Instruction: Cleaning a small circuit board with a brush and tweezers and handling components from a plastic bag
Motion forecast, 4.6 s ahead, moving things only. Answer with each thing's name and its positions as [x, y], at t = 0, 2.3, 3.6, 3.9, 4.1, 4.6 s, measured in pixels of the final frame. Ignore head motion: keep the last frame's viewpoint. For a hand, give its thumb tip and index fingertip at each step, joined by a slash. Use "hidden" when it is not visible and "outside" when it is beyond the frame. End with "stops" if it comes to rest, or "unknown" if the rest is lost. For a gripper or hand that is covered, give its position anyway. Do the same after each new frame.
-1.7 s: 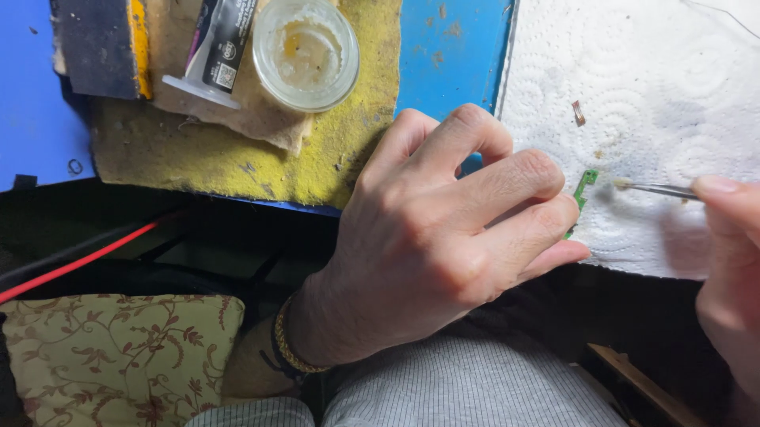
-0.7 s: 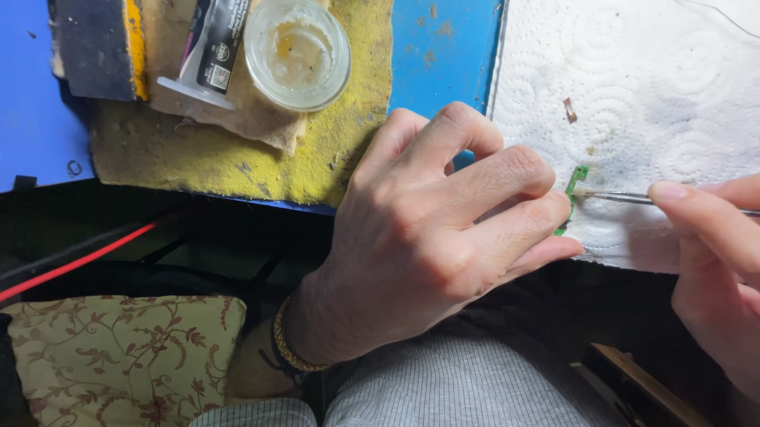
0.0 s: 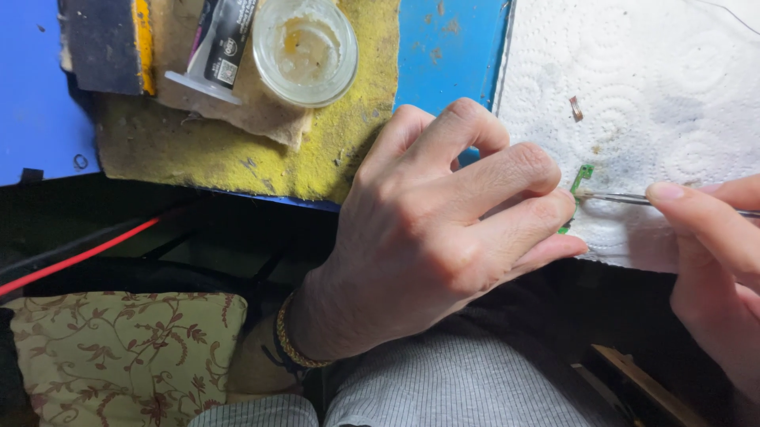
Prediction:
black curved tweezers: [635, 199] hidden hidden [660, 201] [647, 202] outside
small cotton wad: [582, 195] hidden hidden [602, 196] hidden hidden
left hand: [607, 235]/[542, 213] [606, 235]/[544, 212] [599, 278]/[550, 199] [636, 248]/[602, 187] [624, 208]/[601, 199] [560, 137]/[590, 112]

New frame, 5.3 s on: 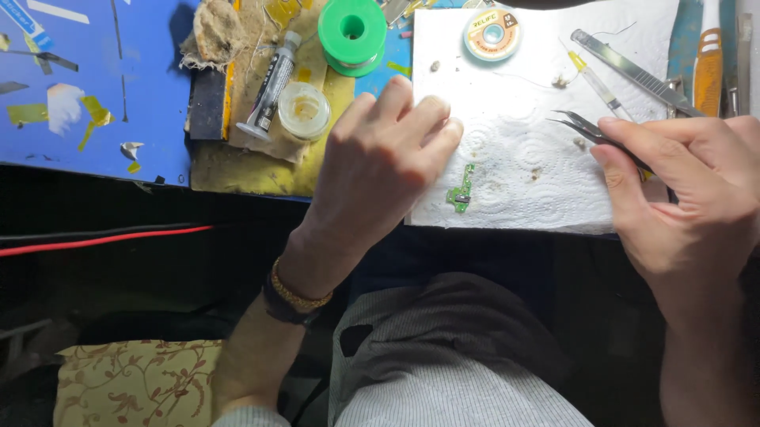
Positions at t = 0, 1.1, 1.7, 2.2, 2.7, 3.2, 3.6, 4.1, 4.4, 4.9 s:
black curved tweezers: [608, 142] [612, 146] [607, 151] [604, 157] [603, 157] [609, 161] [581, 156] stops
small green circuit board: [462, 190] [462, 190] [467, 188] [458, 165] stops
blue AUX-IN cable bag: hidden hidden hidden hidden outside outside outside [437, 255] [420, 234] [452, 248]
left hand: [425, 105]/[432, 137] [391, 60]/[419, 100] [472, 218]/[437, 203] [464, 171]/[453, 123] outside outside unknown
right hand: [605, 136]/[609, 116] [604, 138]/[612, 122] [597, 139]/[603, 126] [593, 146]/[601, 128] [595, 149]/[596, 130] [597, 151]/[597, 135] [622, 155]/[638, 130] [455, 277]/[475, 276] [464, 223]/[486, 217] [476, 250]/[471, 241]

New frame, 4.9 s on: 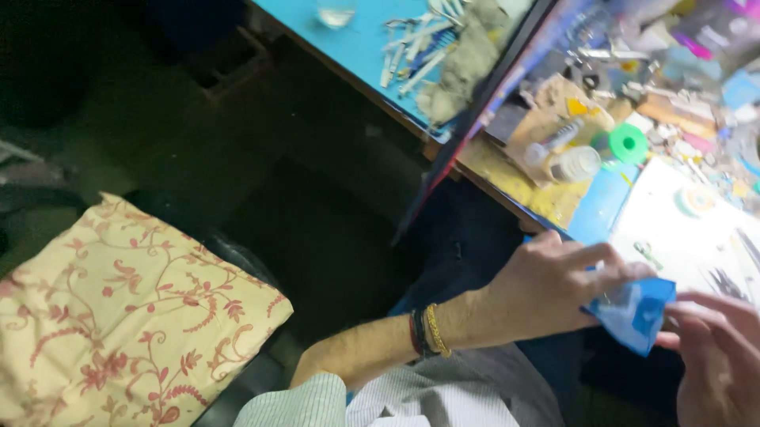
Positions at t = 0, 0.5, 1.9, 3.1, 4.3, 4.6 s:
blue AUX-IN cable bag: [629, 308] [660, 298] [605, 239] [605, 236] [607, 237] [614, 237]
small clear packet with a connector: hidden hidden [671, 285] [649, 243] hidden hidden
left hand: [626, 305]/[651, 266] [689, 321]/[686, 250] [633, 242]/[624, 187] [622, 231]/[620, 187] [623, 229]/[632, 189] [637, 252]/[635, 195]
right hand: [694, 311]/[668, 307] [713, 331]/[728, 297] [730, 301]/[742, 300] [694, 262]/[713, 262] [725, 291]/[724, 288] [725, 286]/[728, 271]

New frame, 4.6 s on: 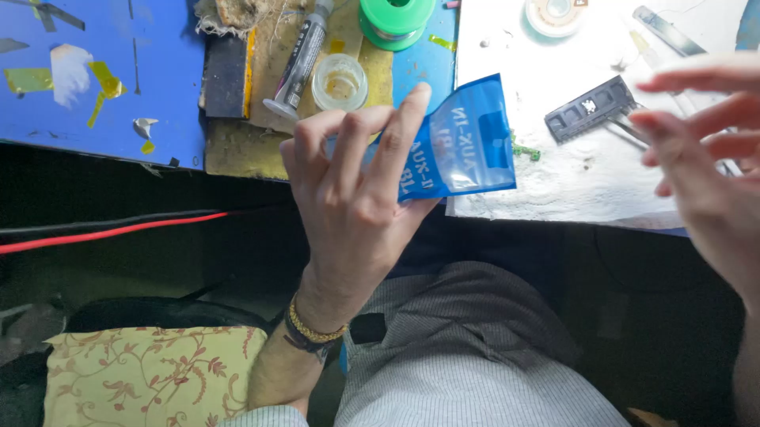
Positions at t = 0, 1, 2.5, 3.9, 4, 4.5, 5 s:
blue AUX-IN cable bag: [451, 145] [504, 171] [485, 196] [456, 147] stops
clear packet of small dark parts: hidden hidden hidden [579, 107] [580, 106] [564, 103] [564, 103]
left hand: [473, 163]/[418, 90] [500, 203]/[476, 120] [452, 201]/[459, 130] [403, 176]/[416, 72] [406, 178]/[413, 74] [440, 168]/[420, 81] [419, 159]/[417, 83]
right hand: [639, 113]/[643, 80] [519, 186]/[497, 151] [556, 211]/[543, 203] [623, 109]/[612, 113] [625, 95]/[618, 92] [616, 89]/[621, 65] [664, 107]/[668, 87]

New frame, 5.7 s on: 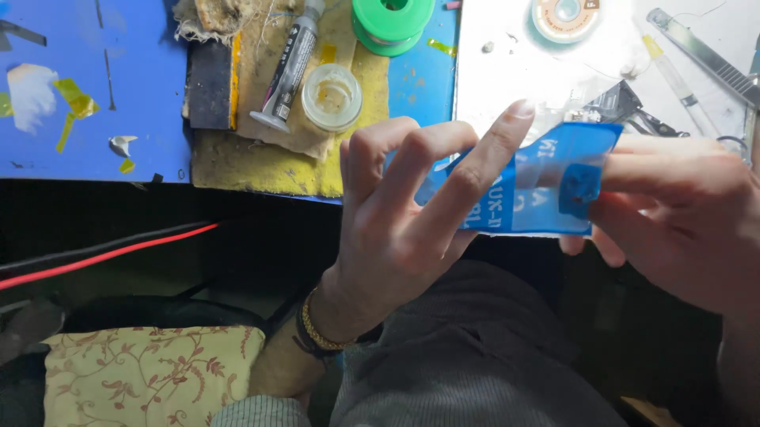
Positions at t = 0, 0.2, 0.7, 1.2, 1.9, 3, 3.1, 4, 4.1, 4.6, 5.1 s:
blue AUX-IN cable bag: [534, 184] [541, 180] [519, 205] [534, 211] [527, 234] [461, 141] [455, 140] [457, 149] [458, 152] [508, 174] [503, 165]
clear packet of metal connectors: hidden hidden hidden hidden hidden [595, 124] [594, 117] [582, 16] [582, 16] [582, 16] [589, 25]
left hand: [455, 148]/[517, 115] [495, 157]/[522, 109] [500, 150]/[508, 100] [523, 166]/[542, 145] [458, 182]/[512, 185] [390, 153]/[396, 111] [391, 153]/[393, 117] [406, 159]/[389, 125] [416, 158]/[397, 124] [442, 177]/[444, 131] [458, 163]/[446, 128]
right hand: [567, 189]/[550, 212] [552, 202]/[547, 150] [505, 203]/[489, 207] [585, 217]/[516, 220] [560, 226]/[513, 248] [612, 117]/[602, 114] [636, 103]/[613, 100] unknown

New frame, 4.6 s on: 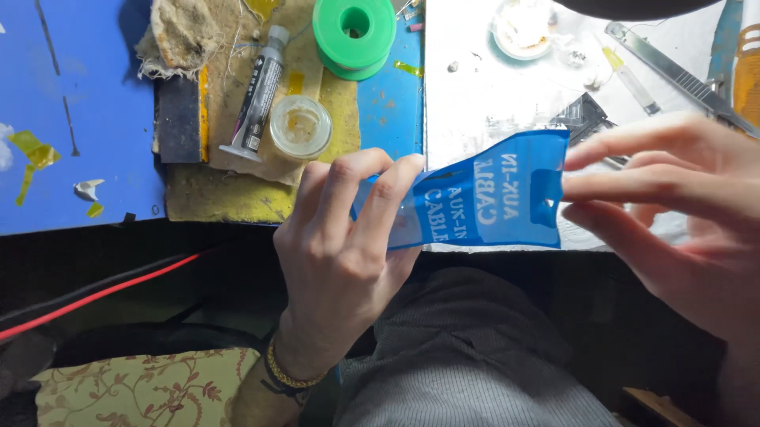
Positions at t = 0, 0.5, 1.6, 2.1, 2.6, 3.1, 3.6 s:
blue AUX-IN cable bag: [481, 196] [475, 189] [481, 173] [477, 175] [480, 170] [480, 169] [479, 176]
clear packet of metal connectors: [540, 36] [552, 43] [555, 47] [534, 38] [612, 57] [620, 56] [528, 37]
left hand: [416, 204]/[414, 158] [431, 189]/[417, 154] [439, 174]/[422, 143] [426, 178]/[420, 147] [424, 172]/[419, 144] [419, 174]/[421, 144] [428, 181]/[418, 151]
right hand: [575, 204]/[568, 195] [575, 64]/[621, 64] [595, 50]/[598, 51] [553, 69]/[562, 62] [632, 61]/[623, 56] [635, 54]/[647, 39] [637, 176]/[616, 156]

